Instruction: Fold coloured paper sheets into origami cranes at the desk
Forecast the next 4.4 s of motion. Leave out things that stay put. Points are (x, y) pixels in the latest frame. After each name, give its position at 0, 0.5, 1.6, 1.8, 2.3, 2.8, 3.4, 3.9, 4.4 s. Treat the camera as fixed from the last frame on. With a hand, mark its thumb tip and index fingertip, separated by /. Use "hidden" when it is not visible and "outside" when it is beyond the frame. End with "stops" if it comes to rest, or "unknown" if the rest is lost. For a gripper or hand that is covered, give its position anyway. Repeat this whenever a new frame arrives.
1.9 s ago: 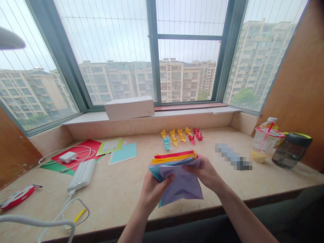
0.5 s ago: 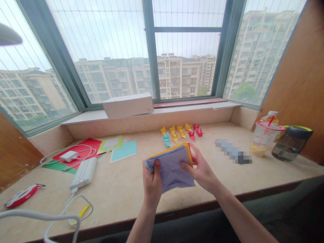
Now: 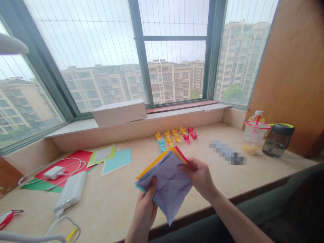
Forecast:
stack of coloured paper sheets: (167, 182) (174, 164) (169, 184) (165, 183) (159, 188) (143, 159) (144, 160) (137, 158) (137, 158)
light blue origami crane: (163, 148) (163, 148) (163, 148) (163, 148) (163, 148) (163, 148) (161, 150) (148, 159) (145, 158)
left hand: (155, 177)/(155, 169) (149, 182)/(154, 181) (169, 185)/(169, 183) (164, 184)/(163, 183) (149, 178)/(157, 181) (137, 153)/(134, 151) (152, 158)/(152, 153) (158, 161)/(158, 155) (153, 159)/(157, 152)
right hand: (180, 167)/(180, 163) (190, 170)/(188, 168) (178, 169)/(179, 170) (176, 166)/(175, 167) (166, 162)/(164, 161) (176, 150)/(173, 151) (166, 153)/(163, 153) (161, 163)/(155, 162) (162, 165)/(154, 162)

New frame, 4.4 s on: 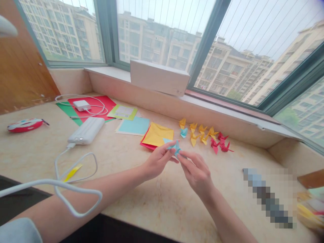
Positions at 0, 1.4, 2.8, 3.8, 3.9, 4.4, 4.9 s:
light blue origami crane: (173, 148) (178, 156) (183, 155) (178, 156) (179, 157) (178, 157) (176, 155)
left hand: (177, 150)/(181, 142) (179, 157)/(180, 148) (179, 154)/(177, 142) (177, 152)/(176, 155) (177, 151)/(176, 156) (173, 150)/(170, 148) (179, 159)/(173, 157)
right hand: (182, 163)/(176, 155) (181, 160)/(179, 158) (199, 149)/(192, 145) (181, 159)/(177, 150) (181, 159)/(177, 150) (184, 157)/(181, 150) (185, 161)/(180, 162)

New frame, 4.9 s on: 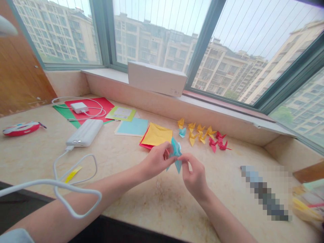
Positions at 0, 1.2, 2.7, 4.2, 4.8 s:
light blue origami crane: (176, 154) (180, 150) (173, 159) (175, 161) (168, 159)
left hand: (179, 158)/(172, 157) (173, 151)/(171, 152) (175, 160)/(179, 157) (177, 164)/(174, 164) (175, 158)/(171, 160)
right hand: (184, 160)/(180, 161) (182, 154)/(179, 157) (182, 156)/(180, 152) (188, 150)/(184, 153) (178, 162)/(176, 158)

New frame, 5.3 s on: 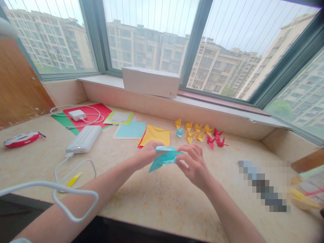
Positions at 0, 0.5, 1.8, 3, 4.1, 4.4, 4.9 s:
light blue origami crane: (166, 157) (166, 157) (165, 159) (169, 162) (169, 163) (167, 164) (167, 165)
left hand: (170, 152)/(166, 157) (171, 150)/(167, 155) (171, 151)/(168, 157) (172, 150)/(172, 144) (170, 149)/(165, 148) stops
right hand: (178, 160)/(177, 162) (179, 160)/(180, 165) (180, 167)/(174, 170) (182, 157)/(176, 154) (177, 157)/(171, 153) (174, 164)/(171, 157) (176, 168)/(172, 160)

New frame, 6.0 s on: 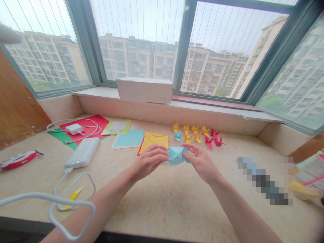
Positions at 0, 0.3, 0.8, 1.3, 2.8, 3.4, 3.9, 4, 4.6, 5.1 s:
light blue origami crane: (177, 155) (178, 158) (171, 153) (175, 156) (173, 154) (175, 154) (173, 159) (173, 158) (174, 150) (175, 149)
left hand: (165, 161)/(172, 162) (163, 159)/(168, 161) (162, 147)/(161, 146) (167, 153)/(164, 146) (165, 153)/(165, 142) (167, 155)/(170, 149) (165, 158)/(168, 157) (165, 157)/(167, 157) (172, 159)/(171, 161) (170, 161)/(167, 164)
right hand: (183, 154)/(181, 146) (187, 152)/(185, 148) (180, 159)/(178, 146) (184, 150)/(187, 164) (183, 153)/(179, 152) (184, 150)/(183, 153) (183, 151)/(181, 153) (184, 148)/(183, 152) (184, 147)/(185, 143) (185, 150)/(183, 155)

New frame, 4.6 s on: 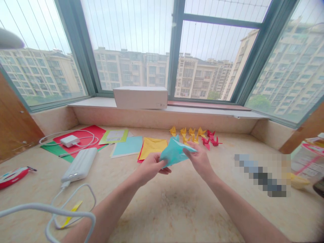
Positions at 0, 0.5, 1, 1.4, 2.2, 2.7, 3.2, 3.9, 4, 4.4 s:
light blue origami crane: (175, 153) (175, 152) (175, 152) (175, 149) (175, 152) (172, 153) (172, 170) (172, 156) (165, 152) (158, 153)
left hand: (173, 161)/(173, 164) (171, 164)/(168, 168) (160, 156)/(160, 164) (160, 155)/(162, 161) (163, 155)/(162, 163) (164, 149)/(163, 152) (166, 158)/(165, 161) (162, 149)/(160, 150) (153, 146)/(150, 135) (153, 153)/(155, 149)
right hand: (184, 149)/(185, 145) (185, 152)/(183, 157) (184, 152)/(182, 160) (184, 151)/(183, 158) (185, 149)/(185, 153) (182, 153)/(178, 157) (182, 156)/(180, 159) (183, 141)/(181, 144) (176, 138)/(174, 137) (158, 145)/(154, 144)

